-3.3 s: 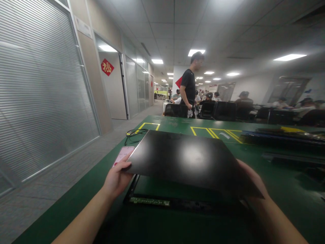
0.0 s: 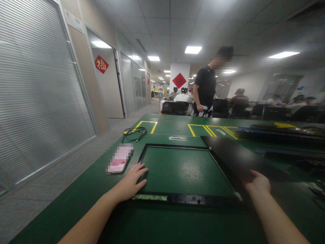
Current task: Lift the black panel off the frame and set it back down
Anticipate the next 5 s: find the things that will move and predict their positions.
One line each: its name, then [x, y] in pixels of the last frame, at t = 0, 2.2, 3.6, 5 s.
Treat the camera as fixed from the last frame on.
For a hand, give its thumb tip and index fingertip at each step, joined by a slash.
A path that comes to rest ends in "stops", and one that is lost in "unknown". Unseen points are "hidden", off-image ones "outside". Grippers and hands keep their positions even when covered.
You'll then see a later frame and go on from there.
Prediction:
flat black panel: [242, 159] [201, 157] [174, 161] [175, 163]
left hand: [146, 181]/[149, 170] [139, 158]/[139, 156] [127, 156]/[131, 145] [137, 162]/[139, 153]
right hand: [247, 172]/[253, 169] [242, 162]/[246, 161] unknown

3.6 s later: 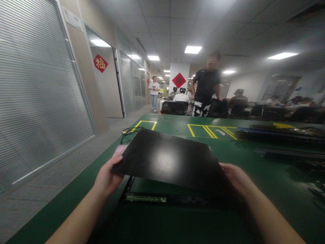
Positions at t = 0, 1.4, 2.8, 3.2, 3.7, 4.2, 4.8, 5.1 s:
left hand: [125, 156]/[130, 145] [136, 162]/[138, 154] [139, 164]/[142, 154] [139, 164]/[141, 154] [140, 167]/[141, 158] [141, 168]/[140, 158] [142, 166]/[141, 156] [143, 167]/[142, 156]

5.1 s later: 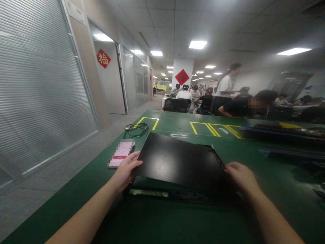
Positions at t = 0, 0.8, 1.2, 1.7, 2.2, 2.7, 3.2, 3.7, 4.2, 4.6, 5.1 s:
left hand: [146, 162]/[145, 152] [143, 167]/[145, 153] [144, 161]/[145, 153] [143, 166]/[143, 160] [142, 169]/[143, 163] [142, 169]/[143, 163] [143, 168]/[143, 162] [142, 166]/[143, 162] [144, 166]/[144, 162] [145, 173]/[145, 160] [140, 188]/[150, 168]

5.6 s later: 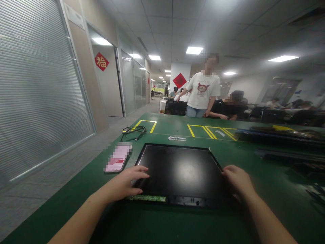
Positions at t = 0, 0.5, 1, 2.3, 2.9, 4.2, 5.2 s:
left hand: [138, 192]/[150, 179] [139, 192]/[149, 182] [134, 172]/[139, 167] [135, 171]/[137, 169] [135, 163]/[138, 161] [142, 168]/[140, 158] [137, 168]/[139, 161]

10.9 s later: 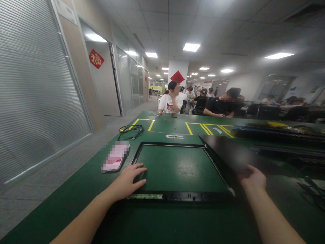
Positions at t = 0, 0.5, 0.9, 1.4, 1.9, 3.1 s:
flat black panel: hidden [227, 149] [213, 153] [190, 158] [171, 158] [171, 159]
left hand: [145, 180]/[148, 170] [143, 170]/[145, 162] [136, 158]/[135, 153] [134, 160]/[138, 153] [124, 157]/[129, 146] [132, 161]/[134, 150]

